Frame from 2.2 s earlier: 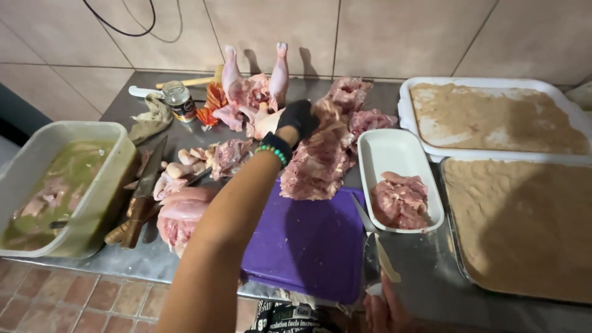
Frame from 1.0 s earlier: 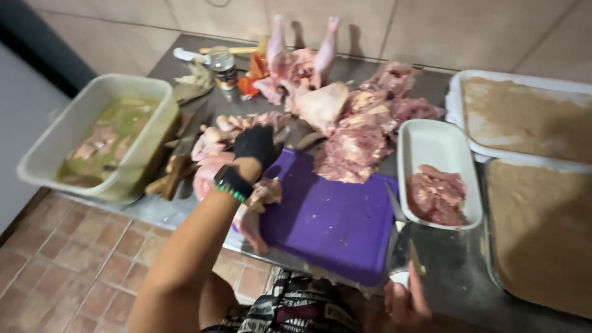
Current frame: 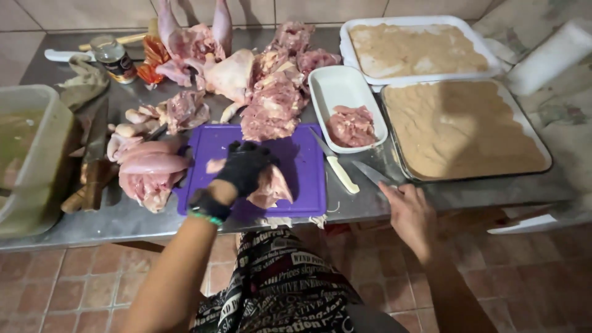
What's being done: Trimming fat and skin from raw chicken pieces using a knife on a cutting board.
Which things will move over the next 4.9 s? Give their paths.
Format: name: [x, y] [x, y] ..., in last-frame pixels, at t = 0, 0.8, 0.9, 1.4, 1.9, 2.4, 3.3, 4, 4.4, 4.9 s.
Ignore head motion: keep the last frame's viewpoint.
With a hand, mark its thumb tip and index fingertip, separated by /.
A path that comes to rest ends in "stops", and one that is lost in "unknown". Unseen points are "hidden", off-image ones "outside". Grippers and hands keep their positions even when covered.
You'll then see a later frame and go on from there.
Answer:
raw chicken leg quarter with exposed meat: [263, 183] [253, 171] [252, 171] [233, 166] [241, 164] [254, 167] [263, 170] [262, 172] [266, 172] [268, 172]
small cream-handled knife: [332, 160] [289, 166] [273, 167] [238, 157] [238, 153] [269, 168] [298, 172] [303, 183] [320, 198] [320, 189]
left hand: [255, 184]/[261, 155] [285, 198]/[273, 175] [284, 197]/[273, 175] [282, 193]/[273, 177] [286, 193]/[279, 181] [289, 192]/[278, 176] [292, 189]/[277, 179] [300, 179]/[283, 176] [291, 185]/[282, 173] [286, 194]/[284, 179]
right hand: [392, 201]/[381, 187] [307, 186]/[298, 166] [293, 179]/[281, 163] [263, 169]/[247, 158] [267, 174]/[250, 157] [294, 189]/[277, 168] [326, 180]/[305, 171] [317, 188]/[300, 185] [342, 220]/[323, 194] [330, 200]/[307, 182]

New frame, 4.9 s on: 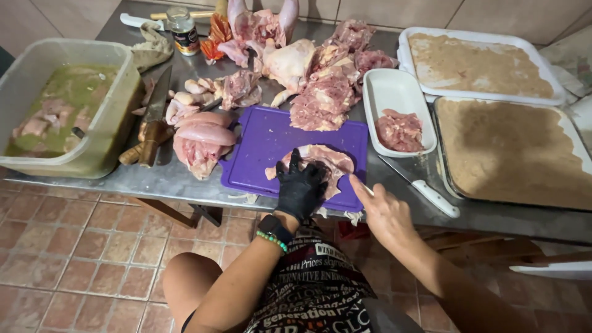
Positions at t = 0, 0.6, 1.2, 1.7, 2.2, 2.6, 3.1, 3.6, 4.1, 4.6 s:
raw chicken leg quarter with exposed meat: [319, 162] [320, 164] [323, 169] [327, 174] [312, 178] [306, 181] [304, 192] [308, 163] [296, 167] [291, 163]
small cream-handled knife: [364, 188] [346, 175] [367, 208] [369, 199] [345, 196] [340, 197] [330, 181] [348, 132] [331, 153] [327, 173]
left hand: [325, 187]/[326, 173] [321, 188]/[322, 173] [322, 169]/[315, 170] [321, 165]/[331, 162] [309, 171]/[311, 164] [303, 173]/[298, 174] [306, 185]/[292, 179] [302, 146]/[293, 148] [290, 140]/[289, 128] [278, 147]/[270, 134]
right hand: [371, 201]/[352, 179] [363, 192]/[348, 179] [384, 228]/[374, 204] [382, 218]/[382, 210] [357, 218]/[359, 205] [353, 219]/[354, 206] [339, 203]/[340, 191] [348, 155]/[355, 141] [335, 154]/[325, 148] [336, 175]/[325, 171]

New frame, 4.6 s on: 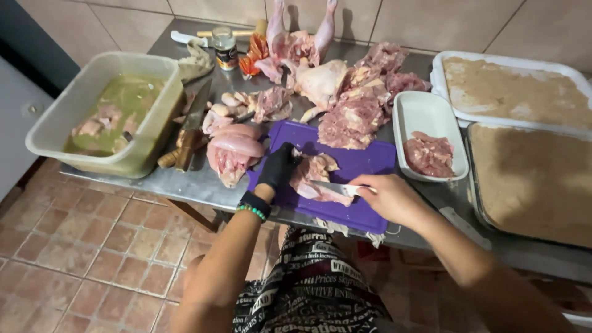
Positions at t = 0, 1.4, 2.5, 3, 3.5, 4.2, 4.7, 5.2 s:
raw chicken leg quarter with exposed meat: [314, 178] [318, 175] [322, 175] [335, 184] [334, 184] [343, 189] [344, 184] [344, 159]
small cream-handled knife: [350, 191] [353, 207] [374, 229] [377, 222] [378, 226] [363, 206] [351, 183] [376, 175]
left hand: [302, 161]/[296, 148] [312, 202]/[313, 192] [319, 202]/[327, 190] [326, 209]/[338, 195] [327, 208]/[345, 196] [358, 205]/[345, 187] [362, 197]/[353, 180] [325, 170]/[343, 157]
right hand: [358, 193]/[348, 189] [383, 221]/[361, 208] [391, 248]/[377, 231] [390, 247]/[383, 228] [387, 251]/[382, 234] [368, 224]/[371, 208] [356, 195]/[363, 201] [382, 185]/[375, 191]

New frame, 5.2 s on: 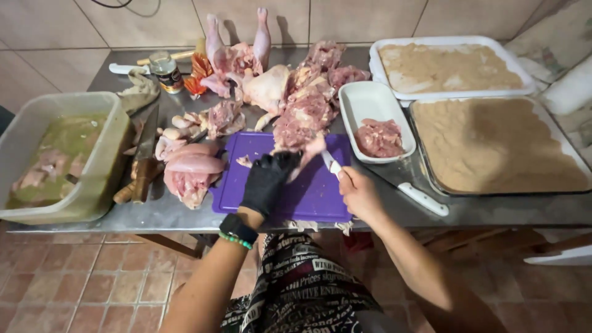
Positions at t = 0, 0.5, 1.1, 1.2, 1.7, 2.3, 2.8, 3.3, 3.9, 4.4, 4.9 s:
raw chicken leg quarter with exposed meat: [301, 157] [279, 171] [271, 172] [269, 169] [277, 172] [282, 175] [282, 174] [283, 174] [285, 174] [283, 172] [288, 174]
small cream-handled knife: [334, 166] [346, 172] [307, 191] [307, 174] [302, 186] [330, 188] [297, 191] [304, 195] [305, 189] [285, 182] [308, 189]
left hand: [286, 171]/[300, 156] [322, 175]/[317, 153] [302, 168]/[298, 154] [299, 171]/[297, 157] [296, 185]/[295, 175] [302, 193]/[269, 187] [290, 196]/[268, 189] [289, 196]/[272, 187] [285, 197]/[273, 185] [288, 196]/[275, 187] [287, 196]/[277, 179]
right hand: [341, 175]/[336, 181] [353, 185]/[348, 165] [317, 205]/[306, 188] [317, 199]/[306, 184] [316, 205]/[303, 192] [345, 207]/[334, 185] [323, 208]/[303, 195] [332, 212]/[311, 199] [328, 214]/[314, 195] [303, 200]/[289, 185] [337, 212]/[318, 193]

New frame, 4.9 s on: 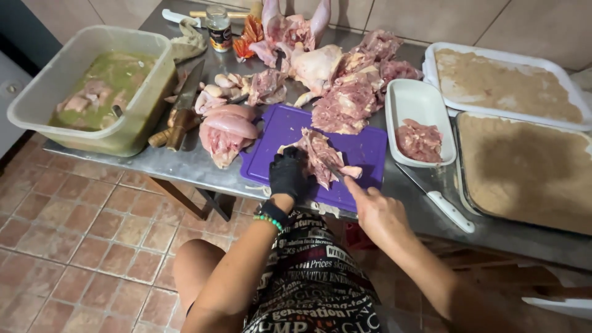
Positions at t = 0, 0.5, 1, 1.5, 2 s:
small cream-handled knife: [339, 176] [331, 175] [321, 158] [328, 168] [336, 165]
right hand: [364, 205]/[348, 182] [349, 195]/[336, 177] [340, 182]/[324, 164] [336, 183]/[319, 167] [336, 172]/[324, 157]

